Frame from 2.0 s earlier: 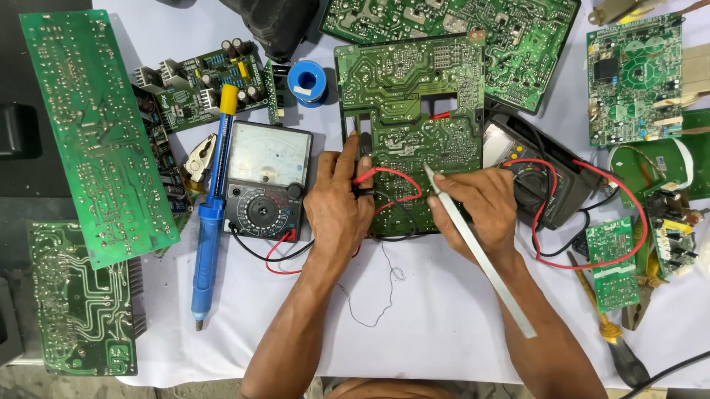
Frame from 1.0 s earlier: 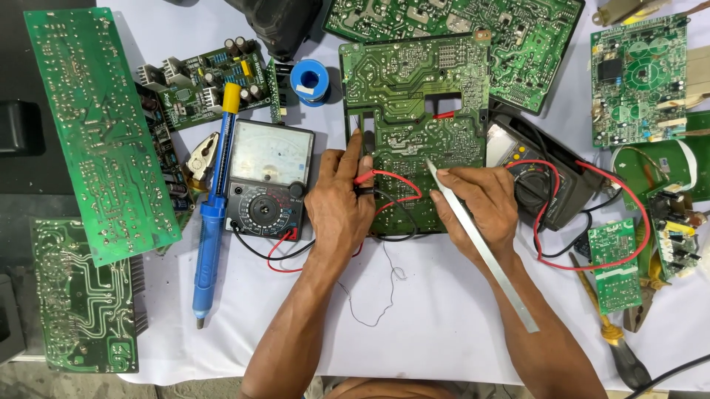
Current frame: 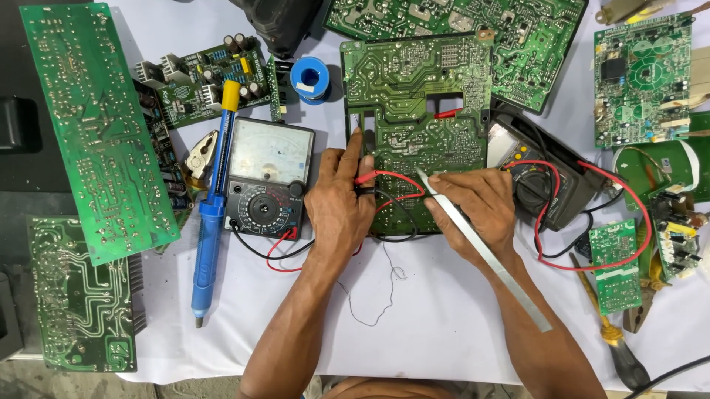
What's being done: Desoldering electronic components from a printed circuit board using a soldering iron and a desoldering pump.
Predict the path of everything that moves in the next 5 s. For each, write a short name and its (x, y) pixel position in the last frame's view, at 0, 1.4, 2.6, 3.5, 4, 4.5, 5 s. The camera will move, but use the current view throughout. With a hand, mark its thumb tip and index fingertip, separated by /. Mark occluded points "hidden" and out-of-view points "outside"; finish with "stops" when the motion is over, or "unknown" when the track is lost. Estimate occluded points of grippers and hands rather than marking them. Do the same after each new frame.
long metal tweezers: (483, 250) (470, 251) (478, 259) (470, 257) (475, 252) (469, 254) (467, 255)

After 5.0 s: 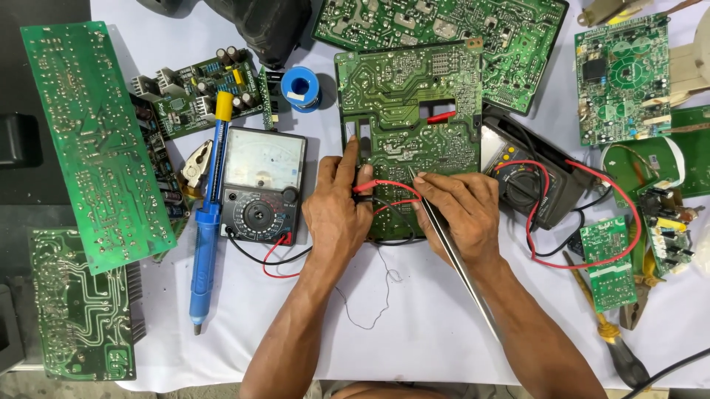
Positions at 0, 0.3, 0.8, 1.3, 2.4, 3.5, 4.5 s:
long metal tweezers: (456, 256) (456, 268) (457, 259) (467, 265) (467, 259) (456, 256) (463, 253)
red test probe with lead: (362, 187) (364, 187) (365, 187) (364, 189) (351, 185) (314, 177) (314, 177)
black test probe with lead: (363, 197) (364, 197) (365, 197) (365, 198) (343, 194) (305, 237) (305, 237)
left hand: (368, 168)/(356, 139) (368, 167)/(358, 139) (368, 168)/(358, 139) (370, 168)/(358, 139) (339, 171)/(324, 150) outside outside
right hand: (415, 198)/(414, 184) (407, 206)/(406, 198) (412, 200)/(411, 190) (406, 207)/(404, 196) (417, 200)/(418, 189) (411, 197)/(409, 185) (407, 199)/(405, 187)

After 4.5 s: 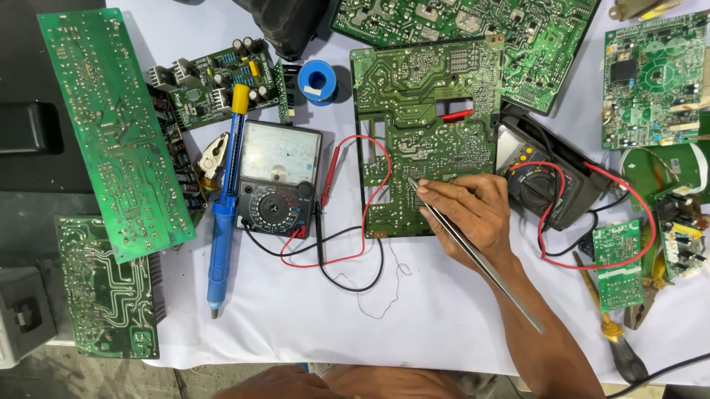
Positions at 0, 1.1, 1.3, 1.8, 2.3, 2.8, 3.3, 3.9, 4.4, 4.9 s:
long metal tweezers: (476, 256) (472, 258) (471, 257) (476, 257) (473, 256) (475, 263) (484, 273) (486, 269) (480, 265) (479, 264)
left hand: outside (392, 214)/(368, 177) (401, 188)/(365, 144) (392, 182)/(373, 144) stops
right hand: (423, 199)/(421, 187) (423, 203)/(421, 193) (424, 204)/(421, 193) (425, 202)/(421, 191) (425, 201)/(422, 186) (426, 205)/(427, 191) (433, 208)/(431, 199) (431, 206)/(427, 200) (433, 205)/(433, 198) (435, 201)/(436, 192)

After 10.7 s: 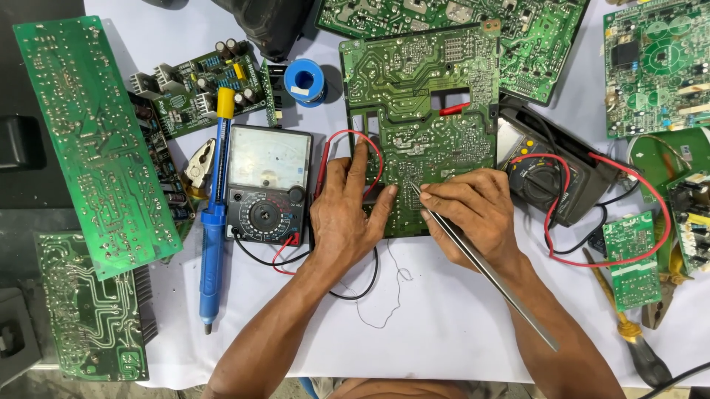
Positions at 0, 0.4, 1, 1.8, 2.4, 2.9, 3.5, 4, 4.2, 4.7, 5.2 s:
right hand: (423, 205)/(418, 201) (422, 203)/(417, 197) (426, 206)/(421, 202) (423, 213)/(420, 212) (429, 211)/(426, 212) (433, 205)/(429, 204) (433, 196)/(429, 188) (432, 196)/(430, 175) (430, 198)/(427, 179) (424, 199)/(421, 182) (427, 200)/(424, 185)

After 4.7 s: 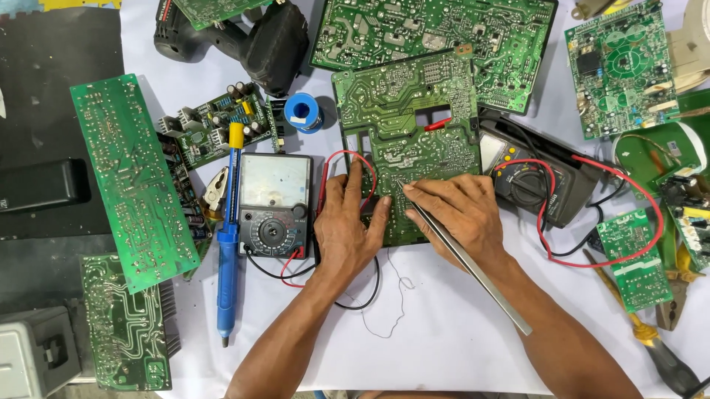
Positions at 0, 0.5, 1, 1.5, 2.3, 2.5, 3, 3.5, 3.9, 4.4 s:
long metal tweezers: (464, 257) (464, 258) (459, 253) (465, 258) (469, 257) (472, 258) (469, 257) (479, 328) (496, 306) hidden
red test probe with lead: (322, 188) (322, 188) (322, 188) (322, 188) (322, 188) (322, 188) (322, 188) (322, 188) (322, 188) (474, 281)
left hand: (386, 198)/(357, 159) (388, 198)/(358, 158) (388, 196)/(359, 158) (389, 197)/(359, 157) (389, 196)/(360, 158) (388, 196)/(359, 158) (389, 197)/(360, 158) (384, 202)/(356, 159) (344, 209)/(345, 180) (399, 359)/(427, 357)
right hand: (410, 205)/(404, 189) (414, 205)/(409, 192) (412, 205)/(408, 190) (413, 205)/(409, 191) (418, 199)/(413, 188) (420, 200)/(415, 188) (423, 199)/(417, 190) (446, 263)/(434, 251) (506, 250)/(502, 234) (376, 276)/(384, 239)

